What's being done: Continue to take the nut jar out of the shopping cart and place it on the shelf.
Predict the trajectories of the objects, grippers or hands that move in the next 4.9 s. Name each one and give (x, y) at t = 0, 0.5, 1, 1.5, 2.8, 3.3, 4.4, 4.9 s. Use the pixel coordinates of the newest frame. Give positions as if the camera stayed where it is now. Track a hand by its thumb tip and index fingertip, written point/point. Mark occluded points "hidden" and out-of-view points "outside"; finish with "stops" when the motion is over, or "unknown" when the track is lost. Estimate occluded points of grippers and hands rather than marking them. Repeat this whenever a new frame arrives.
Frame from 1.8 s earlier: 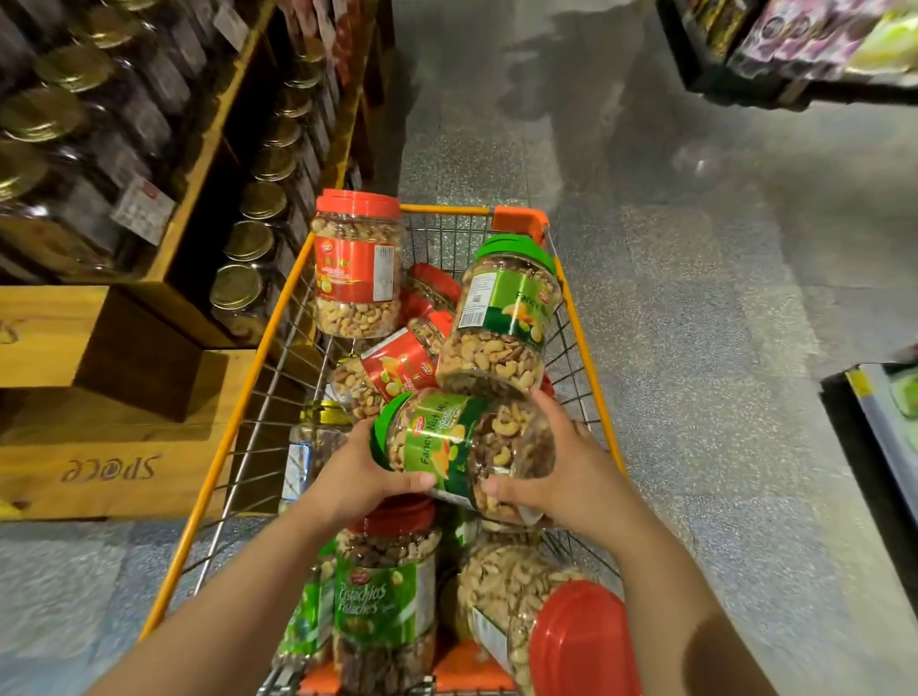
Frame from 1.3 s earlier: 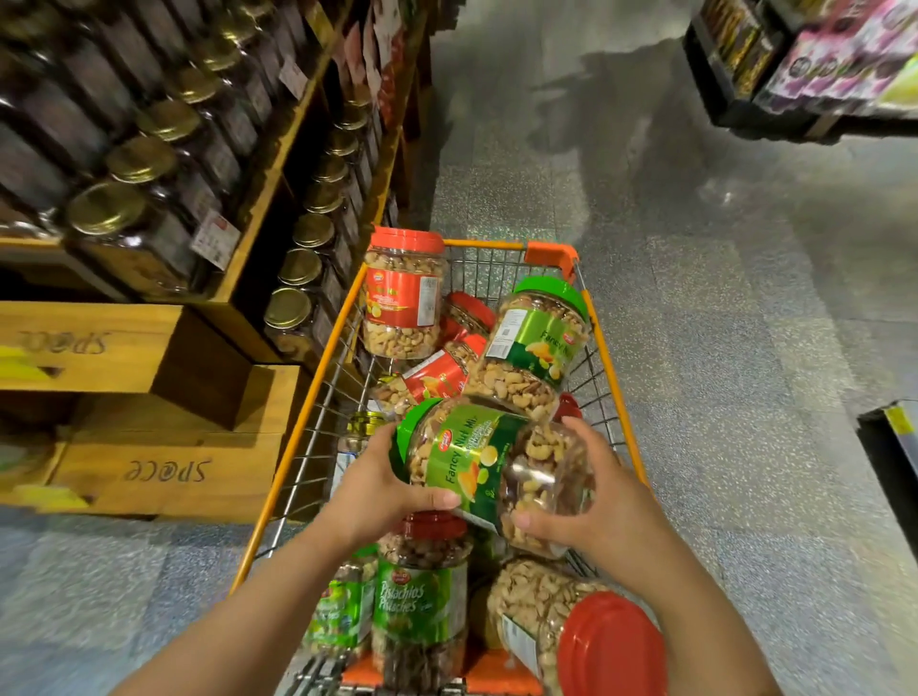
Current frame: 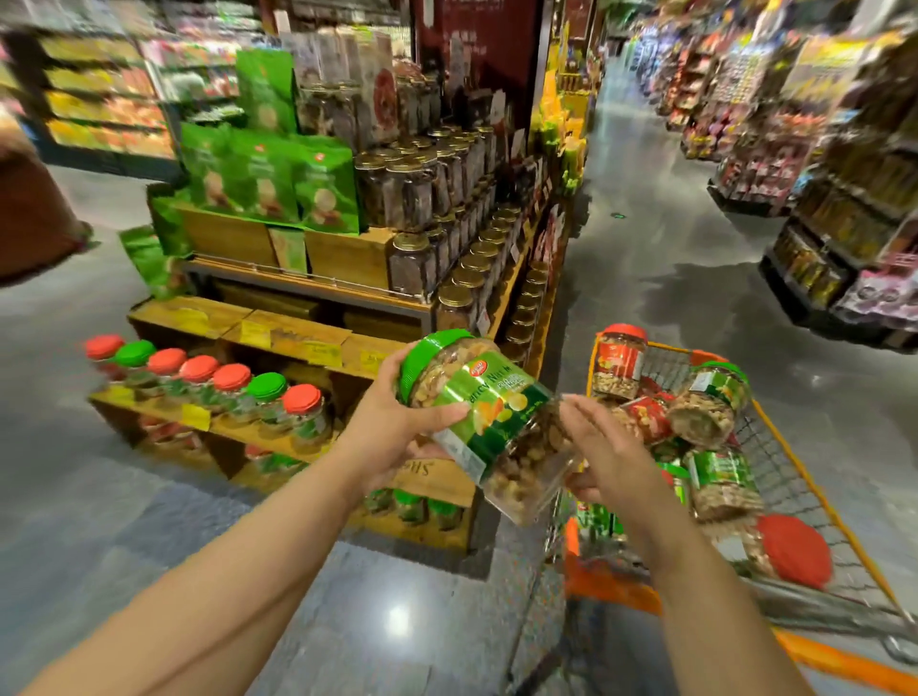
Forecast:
green-lidded mixed nut jar: (488, 422) (304, 422) (264, 347) (234, 260) (163, 236) (241, 278) (332, 380) (339, 395)
left hand: (467, 420)/(438, 351) (267, 422)/(248, 326) (230, 341)/(225, 264) (176, 240)/(189, 193) (149, 225)/(176, 205) (231, 278)/(260, 258) (319, 399)/(334, 364) (328, 416)/(331, 377)
right hand: (556, 399)/(552, 393) (325, 437)/(352, 364) (247, 321)/(294, 293) (237, 256)/(276, 221) (149, 243)/(218, 219) (235, 278)/(277, 263) (322, 398)/(357, 383) (332, 419)/(364, 400)

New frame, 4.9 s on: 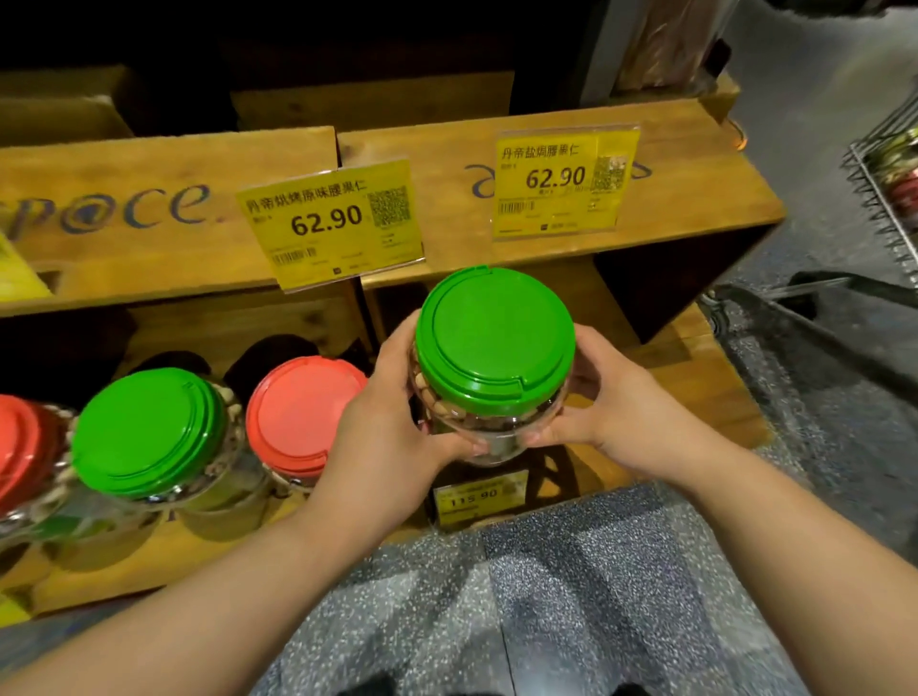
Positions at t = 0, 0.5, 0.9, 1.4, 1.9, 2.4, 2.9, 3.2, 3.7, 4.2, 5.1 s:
green-lidded mixed nut jar: (492, 363) (479, 378) (472, 386) (472, 392) (465, 393) (465, 400) (465, 424) stops
left hand: (490, 448)/(439, 312) (483, 452)/(425, 342) (478, 451)/(409, 351) (472, 460)/(400, 360) (462, 458)/(389, 361) (486, 481)/(388, 364) (516, 588)/(463, 373) outside/(413, 363) unknown
right hand: (520, 453)/(532, 334) (503, 452)/(511, 350) (506, 453)/(501, 364) (506, 458)/(504, 372) (495, 463)/(496, 370) (498, 475)/(521, 360) (548, 553)/(553, 383) outside/(604, 378) unknown

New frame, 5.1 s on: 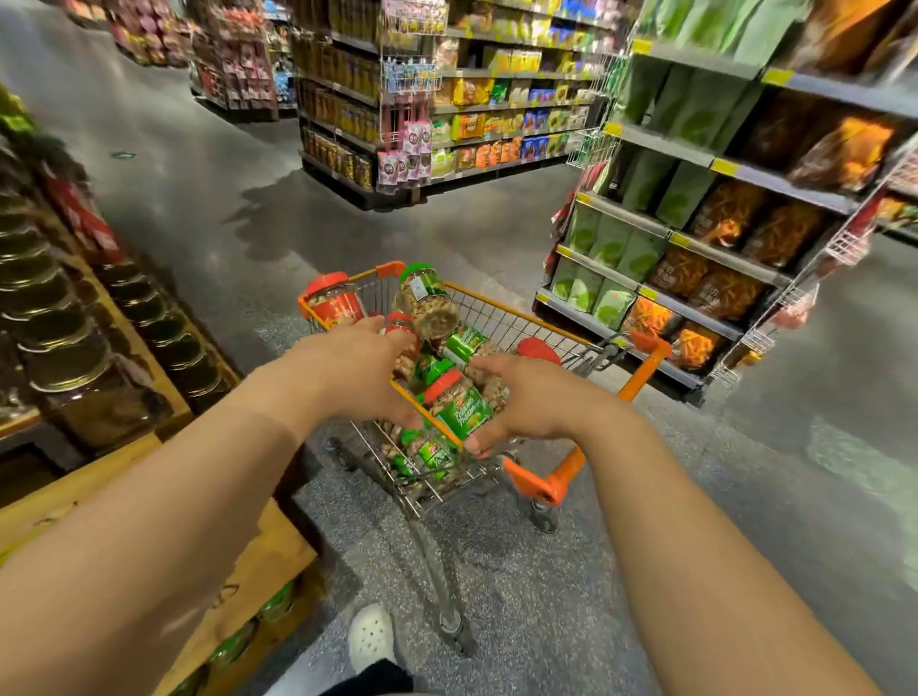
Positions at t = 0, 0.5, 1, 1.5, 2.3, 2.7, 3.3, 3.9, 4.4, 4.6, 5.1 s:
green-lidded mixed nut jar: (427, 301) (427, 301) (427, 301) (430, 299) (428, 296) (401, 259) (361, 202) (44, 453) outside outside outside
left hand: (423, 427)/(413, 329) (420, 282)/(403, 237) (414, 275)/(391, 250) (430, 292)/(409, 269) (433, 287)/(402, 267) (404, 253)/(368, 217) (380, 221)/(290, 98) (61, 521)/outside unknown
right hand: (467, 447)/(470, 354) (456, 294)/(467, 249) (446, 284)/(452, 257) (438, 297)/(445, 278) (435, 297)/(438, 275) (419, 271)/(421, 236) (404, 247)/(394, 177) (203, 546)/(159, 295) outside outside outside

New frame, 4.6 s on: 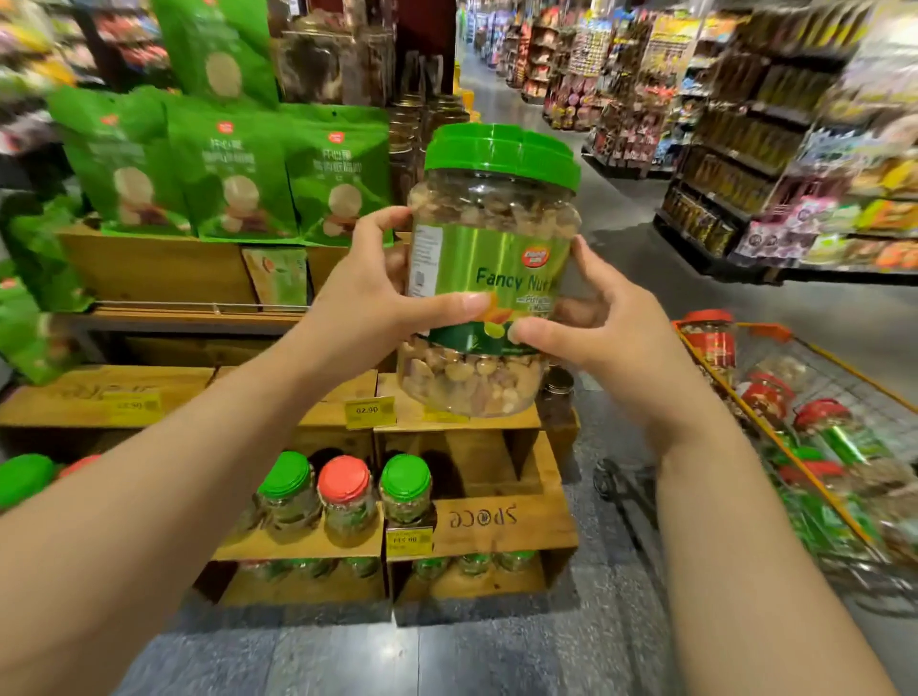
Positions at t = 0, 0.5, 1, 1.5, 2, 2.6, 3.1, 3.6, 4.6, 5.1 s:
green-lidded mixed nut jar: (486, 271) (488, 362) (485, 432) (486, 470) (474, 485) (466, 484) stops
left hand: (477, 307)/(415, 218) (484, 387)/(464, 334) (486, 447)/(465, 411) (488, 492)/(469, 452) (475, 509)/(451, 476) (471, 516)/(443, 481) (469, 511)/(445, 481) (471, 529)/(452, 492) (538, 502)/(530, 457) (619, 475)/(609, 412)
right hand: (520, 339)/(547, 245) (499, 406)/(509, 358) (486, 459)/(512, 419) (487, 503)/(511, 460) (481, 518)/(500, 477) (469, 518)/(488, 480) (465, 515)/(487, 478) (474, 520)/(495, 481) (555, 487)/(563, 457) (651, 472)/(650, 421)

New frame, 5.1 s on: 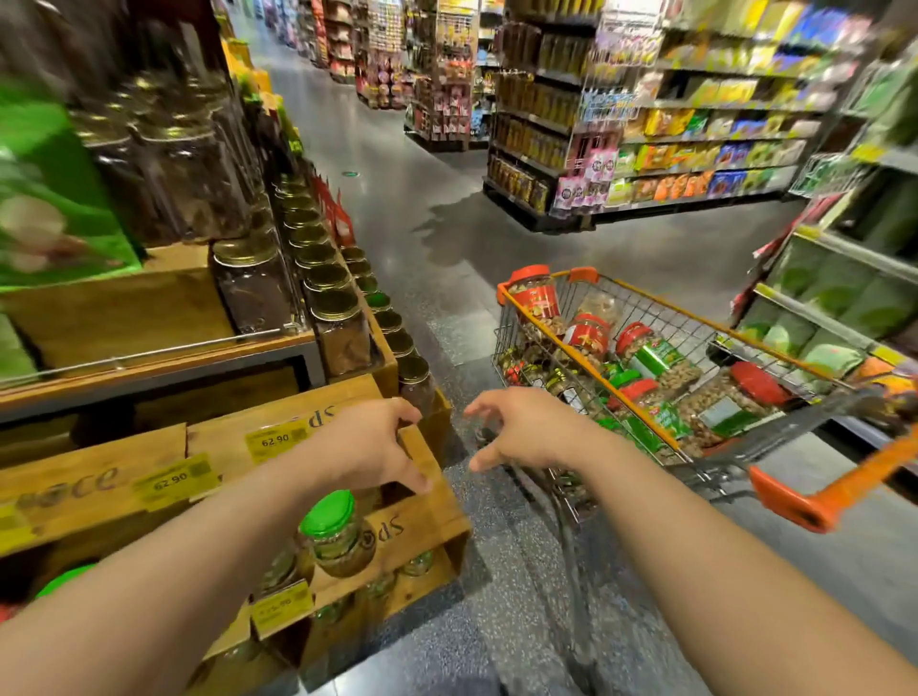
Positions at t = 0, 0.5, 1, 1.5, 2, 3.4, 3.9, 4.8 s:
left hand: (435, 485)/(419, 413) (532, 407)/(518, 331) (670, 359)/(640, 277) (729, 316)/(677, 246) (737, 345)/(681, 280) (707, 405)/(642, 376) (687, 428)/(621, 403) (687, 433)/(625, 404)
right hand: (468, 468)/(464, 407) (590, 389)/(591, 318) (705, 356)/(699, 311) (753, 330)/(734, 289) (776, 375)/(766, 312) (725, 387)/(696, 365) (686, 403)/(657, 376) (663, 411)/(644, 375)

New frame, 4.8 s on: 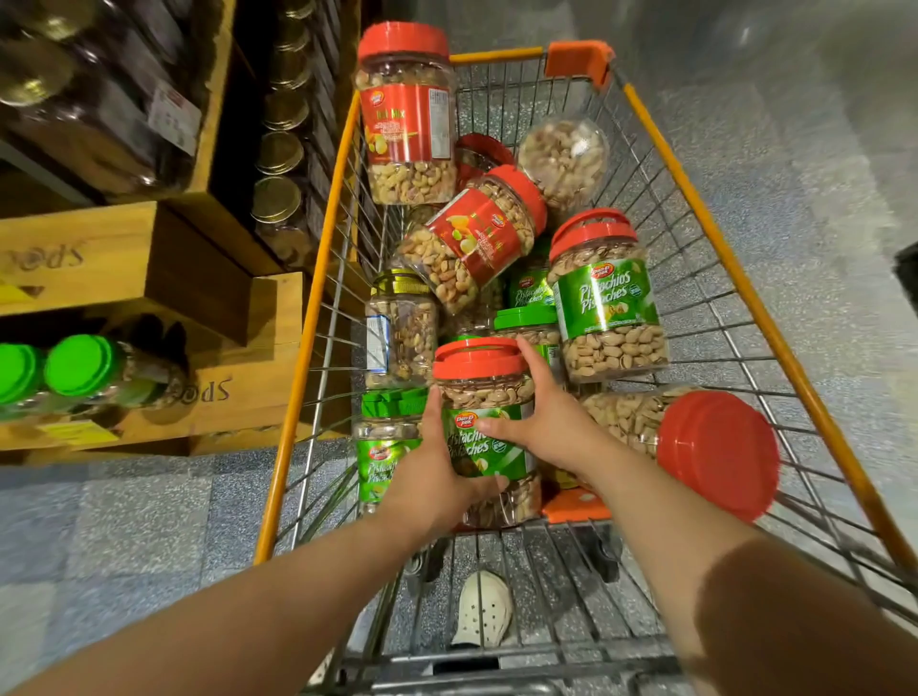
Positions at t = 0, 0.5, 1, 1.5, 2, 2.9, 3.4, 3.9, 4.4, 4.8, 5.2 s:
red-lidded pistachio jar: (488, 431) (496, 441) (496, 407) (57, 598) hidden hidden hidden hidden hidden hidden hidden
left hand: (501, 479)/(427, 382) (514, 489)/(434, 377) (521, 474)/(410, 305) unknown
right hand: (475, 426)/(520, 333) (483, 430)/(533, 341) (470, 422)/(568, 255) unknown

